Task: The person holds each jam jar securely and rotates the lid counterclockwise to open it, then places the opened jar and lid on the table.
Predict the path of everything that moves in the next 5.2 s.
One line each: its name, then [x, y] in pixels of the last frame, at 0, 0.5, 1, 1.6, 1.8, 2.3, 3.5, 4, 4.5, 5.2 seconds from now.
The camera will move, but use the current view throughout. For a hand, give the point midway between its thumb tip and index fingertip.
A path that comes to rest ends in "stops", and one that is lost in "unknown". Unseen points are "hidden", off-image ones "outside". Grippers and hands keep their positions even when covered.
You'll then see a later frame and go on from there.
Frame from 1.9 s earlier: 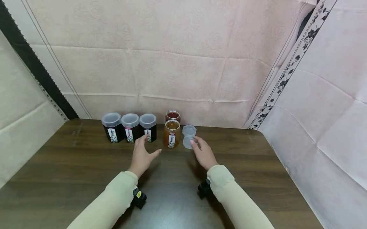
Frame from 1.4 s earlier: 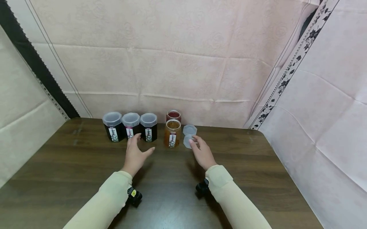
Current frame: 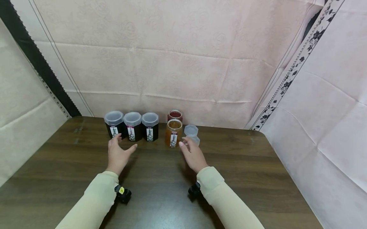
left hand: [126, 139] [121, 139] [117, 137] [113, 133] [112, 133] [111, 130] [113, 127] stops
right hand: [180, 140] [174, 142] [171, 142] [167, 142] [166, 142] [163, 142] [157, 143] stops

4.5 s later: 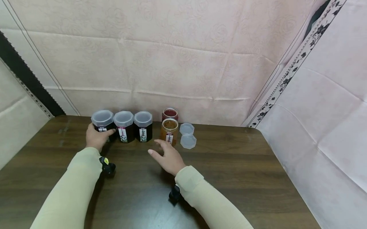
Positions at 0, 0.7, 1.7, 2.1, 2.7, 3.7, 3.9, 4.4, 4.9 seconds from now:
dark jam jar with white label: [105, 128] [104, 130] [101, 135] [103, 139] [107, 145] [124, 152] [127, 152] [136, 154] [142, 155]
translucent hexagonal plastic lid: [102, 117] [101, 119] [97, 122] [99, 126] [104, 132] [122, 138] [125, 139] [135, 142] [142, 144]
left hand: [103, 125] [103, 126] [99, 129] [102, 132] [106, 138] [122, 146] [125, 146] [135, 149] [142, 151]

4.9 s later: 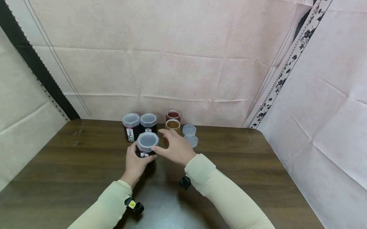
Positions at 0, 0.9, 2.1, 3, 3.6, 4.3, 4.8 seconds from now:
dark jam jar with white label: [147, 151] [155, 153] [163, 153] [164, 153] stops
translucent hexagonal plastic lid: [147, 141] [157, 141] [164, 142] [165, 142] [166, 144] [170, 143] [174, 140]
left hand: [147, 148] [156, 150] [164, 151] [166, 151] stops
right hand: [154, 139] [154, 138] [159, 143] [158, 143] [159, 146] [163, 142] [166, 139]

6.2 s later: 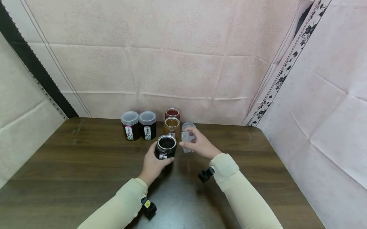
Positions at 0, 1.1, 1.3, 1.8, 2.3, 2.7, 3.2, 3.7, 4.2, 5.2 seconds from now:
dark jam jar with white label: [166, 150] [168, 147] [168, 146] [169, 146] [169, 145] stops
translucent hexagonal plastic lid: [186, 142] [189, 144] [189, 144] [191, 144] [193, 145] [194, 145] [195, 146] [194, 147] stops
left hand: [165, 149] [167, 145] [167, 144] [168, 144] [169, 143] stops
right hand: [181, 137] [186, 139] [186, 139] [187, 139] [189, 139] [191, 140] [193, 141] [193, 143] stops

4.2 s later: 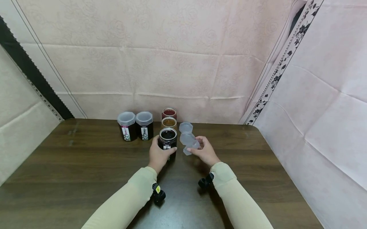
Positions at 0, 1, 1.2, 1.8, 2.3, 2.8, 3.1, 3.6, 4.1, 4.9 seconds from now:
left hand: [167, 141] [167, 141] [167, 141] [167, 141] [168, 141] [168, 141] [168, 141] [168, 143] [167, 144] [159, 148]

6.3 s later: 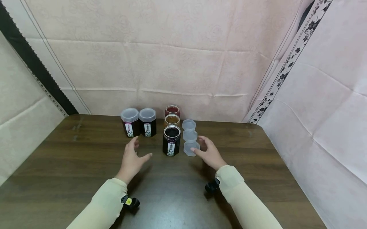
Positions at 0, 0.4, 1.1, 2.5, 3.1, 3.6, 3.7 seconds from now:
left hand: [143, 145] [137, 145] [133, 143] [126, 136] stops
right hand: [194, 142] [193, 140] [191, 136] [176, 123] [168, 123] [162, 124] [161, 123]

